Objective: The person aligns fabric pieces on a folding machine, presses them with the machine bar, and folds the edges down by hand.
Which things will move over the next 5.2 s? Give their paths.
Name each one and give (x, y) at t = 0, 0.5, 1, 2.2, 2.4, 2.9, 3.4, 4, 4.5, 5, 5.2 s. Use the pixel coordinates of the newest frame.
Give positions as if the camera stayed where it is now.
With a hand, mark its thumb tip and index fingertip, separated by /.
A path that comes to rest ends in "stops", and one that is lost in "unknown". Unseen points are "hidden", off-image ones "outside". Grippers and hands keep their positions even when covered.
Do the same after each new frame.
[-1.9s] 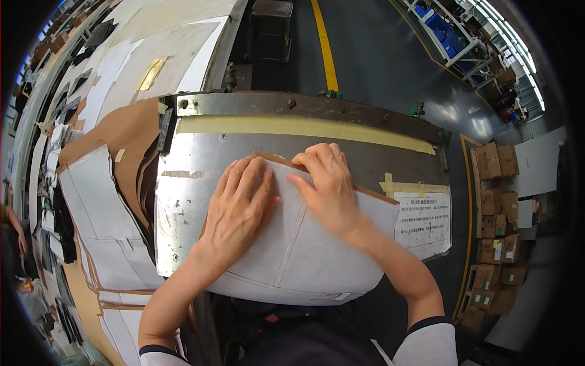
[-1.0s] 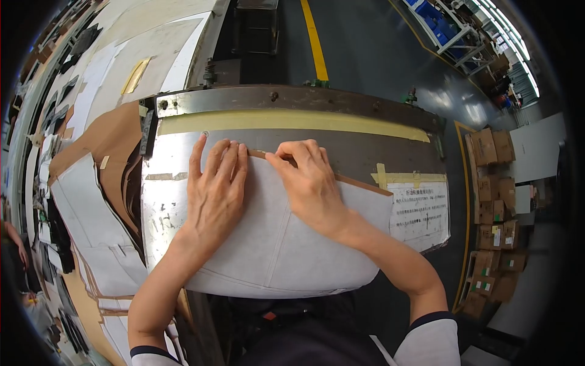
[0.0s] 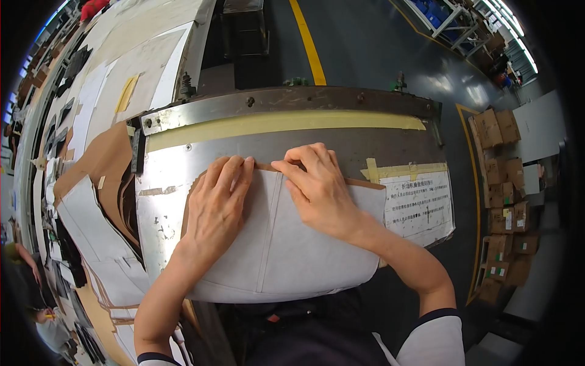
white-backed brown leather panel: (282, 233) (283, 233) (284, 235) (285, 245) (284, 244) (275, 256) (301, 344) (306, 219) (305, 217) (306, 214) (312, 214)
left hand: (228, 196)/(252, 158) (229, 195)/(254, 161) (230, 199)/(252, 162) (205, 193)/(211, 161) (202, 191)/(199, 165) (192, 205)/(170, 185) (55, 259)/(46, 242) (258, 159)/(260, 139) (273, 169)/(257, 131) (262, 149)/(245, 118) (260, 148)/(243, 117)
right hand: (291, 183)/(279, 166) (290, 183)/(274, 168) (288, 184)/(265, 164) (334, 195)/(331, 178) (279, 183)/(288, 160) (254, 200)/(264, 189) unknown

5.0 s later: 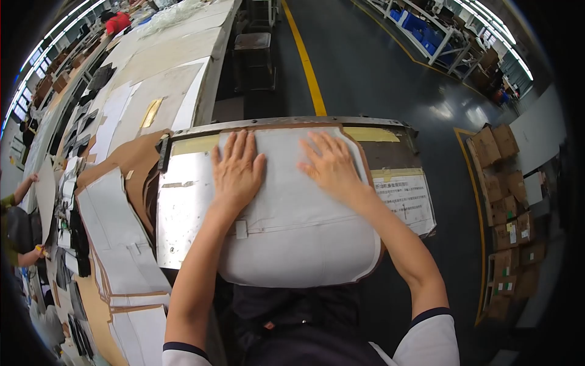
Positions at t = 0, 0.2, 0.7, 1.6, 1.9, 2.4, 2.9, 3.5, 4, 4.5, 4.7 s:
white-backed brown leather panel: (294, 209) (299, 209) (302, 209) (292, 206) (291, 207) (290, 210) (289, 210) (289, 210) (290, 204) (287, 200) (286, 200)
right hand: (300, 162)/(300, 141) (302, 160)/(303, 139) (307, 154)/(315, 132) (305, 149)/(312, 128) (305, 150)/(312, 129) (306, 149)/(311, 130) (308, 147)/(312, 128) (306, 147)/(311, 128) (309, 151)/(312, 129) stops

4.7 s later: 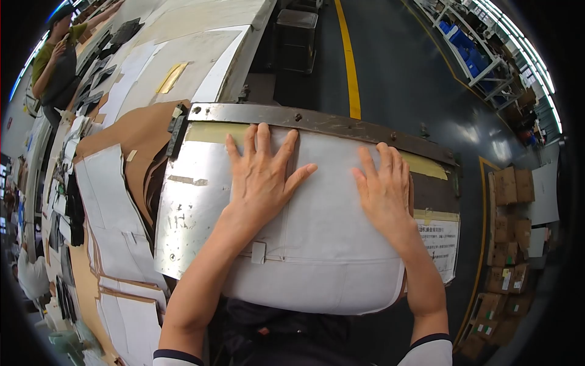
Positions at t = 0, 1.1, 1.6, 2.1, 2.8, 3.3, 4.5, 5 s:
white-backed brown leather panel: (318, 227) (312, 219) (315, 214) (316, 221) (318, 232) (316, 265) (289, 260) (294, 260)
left hand: (311, 167)/(289, 133) (298, 174)/(284, 139) (292, 176)/(284, 143) (289, 174)/(283, 144) (285, 171)/(279, 145) (271, 228)/(272, 203) (253, 208)/(258, 174) (248, 205)/(253, 177)
right hand: (355, 174)/(363, 149) (347, 186)/(359, 156) (347, 187)/(362, 159) (349, 185)/(362, 159) (351, 183)/(365, 159) (353, 254)/(367, 230) (278, 199)/(269, 181) (279, 200)/(271, 182)

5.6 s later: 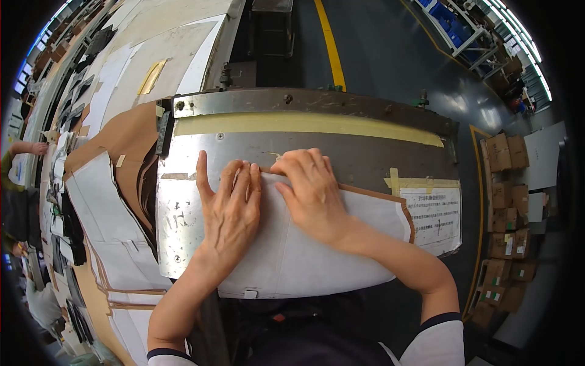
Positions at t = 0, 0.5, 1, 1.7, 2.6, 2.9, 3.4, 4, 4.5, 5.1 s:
white-backed brown leather panel: (302, 245) (303, 246) (304, 246) (304, 245) (307, 248) (309, 249) (310, 249) (335, 260) (340, 257) (353, 281)
left hand: (246, 192)/(253, 166) (245, 196)/(261, 163) (243, 201)/(266, 164) (253, 197)/(263, 166) (260, 200)/(275, 170) (262, 202)/(276, 173) (232, 199)/(250, 162) (271, 212)/(299, 178) (264, 212)/(307, 180) (268, 236)/(256, 207)
right hand: (282, 186)/(274, 164) (287, 188)/(276, 170) (290, 190)/(280, 177) (288, 191)/(285, 174) (296, 192)/(295, 178) (301, 192)/(303, 185) (303, 193)/(307, 178) (320, 207)/(311, 186) (442, 239)/(441, 229) (438, 288)/(438, 281)

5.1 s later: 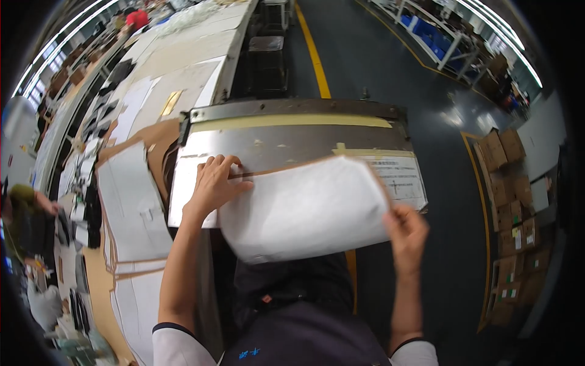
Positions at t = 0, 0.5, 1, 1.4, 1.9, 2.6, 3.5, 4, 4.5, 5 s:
white-backed brown leather panel: (306, 212) (290, 176) (287, 171) (292, 178) (299, 180) (271, 180) (247, 200) (244, 201) (241, 203) (237, 202)
left hand: (247, 186)/(239, 167) (233, 233)/(225, 219) (220, 231)/(218, 231) (216, 233)/(218, 228) (215, 237)/(222, 237) (195, 211)/(200, 213) (196, 213)/(201, 210) (196, 214)/(201, 214) (204, 223)/(193, 215) (207, 224)/(195, 214)
right hand: (386, 216)/(387, 212) (266, 143)/(254, 139) (245, 199)/(224, 194) (315, 125)/(310, 114) (416, 223)/(419, 215) (215, 188)/(203, 173) (202, 209)/(195, 203) (201, 210)/(195, 204) (209, 207)/(194, 197) (211, 210)/(193, 204)

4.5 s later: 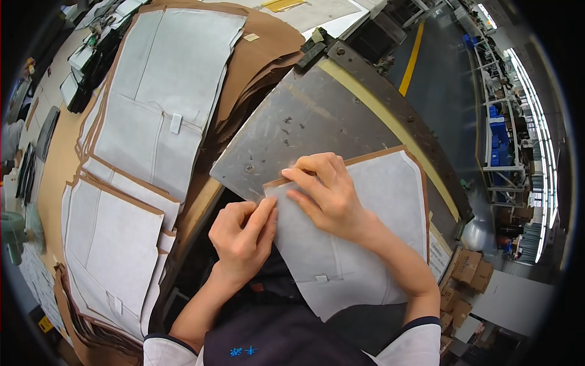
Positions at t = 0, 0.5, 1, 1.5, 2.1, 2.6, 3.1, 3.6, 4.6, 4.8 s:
white-backed brown leather panel: (355, 236) (350, 231) (346, 228) (350, 229) (362, 236) (359, 238) (364, 237) (368, 242) (369, 242) (372, 244)
left hand: (270, 208)/(269, 194) (271, 209)/(268, 190) (269, 209)/(263, 190) (270, 209)/(257, 192) (268, 205)/(265, 184) (265, 208)/(265, 179) (267, 209)/(267, 179) (270, 223)/(265, 221) (274, 224)/(272, 226) (264, 215)/(260, 208)
right hand: (294, 194)/(290, 172) (294, 199)/(278, 178) (290, 202)/(272, 181) (295, 196)/(279, 171) (301, 201)/(288, 179) (294, 206)/(285, 184) (298, 204)/(286, 187) (305, 202)/(293, 184) (324, 208)/(313, 186) (307, 207)/(297, 185)

